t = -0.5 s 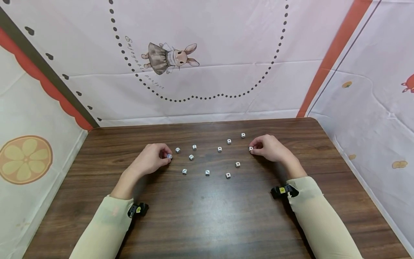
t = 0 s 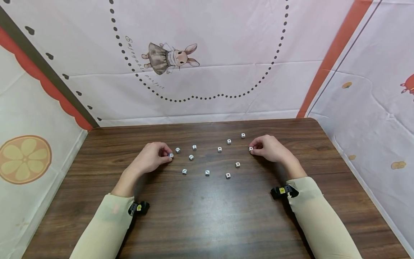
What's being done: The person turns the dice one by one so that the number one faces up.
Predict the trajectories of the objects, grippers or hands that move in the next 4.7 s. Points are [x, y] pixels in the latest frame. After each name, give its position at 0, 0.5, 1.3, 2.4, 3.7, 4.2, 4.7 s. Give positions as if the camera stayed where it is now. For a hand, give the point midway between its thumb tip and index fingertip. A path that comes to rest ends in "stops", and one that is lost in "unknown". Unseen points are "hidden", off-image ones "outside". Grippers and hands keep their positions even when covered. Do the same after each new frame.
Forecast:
small white die: [171, 155] [171, 156] [170, 156] [170, 156] [162, 151] stops
left hand: [168, 157] [167, 158] [166, 159] [169, 158] [160, 152] stops

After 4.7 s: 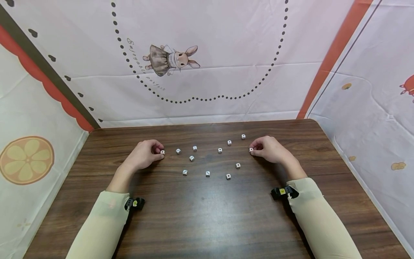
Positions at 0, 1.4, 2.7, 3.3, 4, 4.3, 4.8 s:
left hand: [160, 153] [176, 149] [179, 153] stops

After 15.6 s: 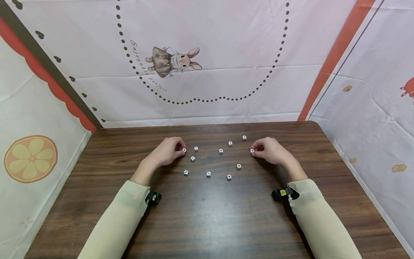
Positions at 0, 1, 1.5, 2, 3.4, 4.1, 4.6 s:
left hand: [181, 151] [181, 153] [183, 151] [189, 148] stops

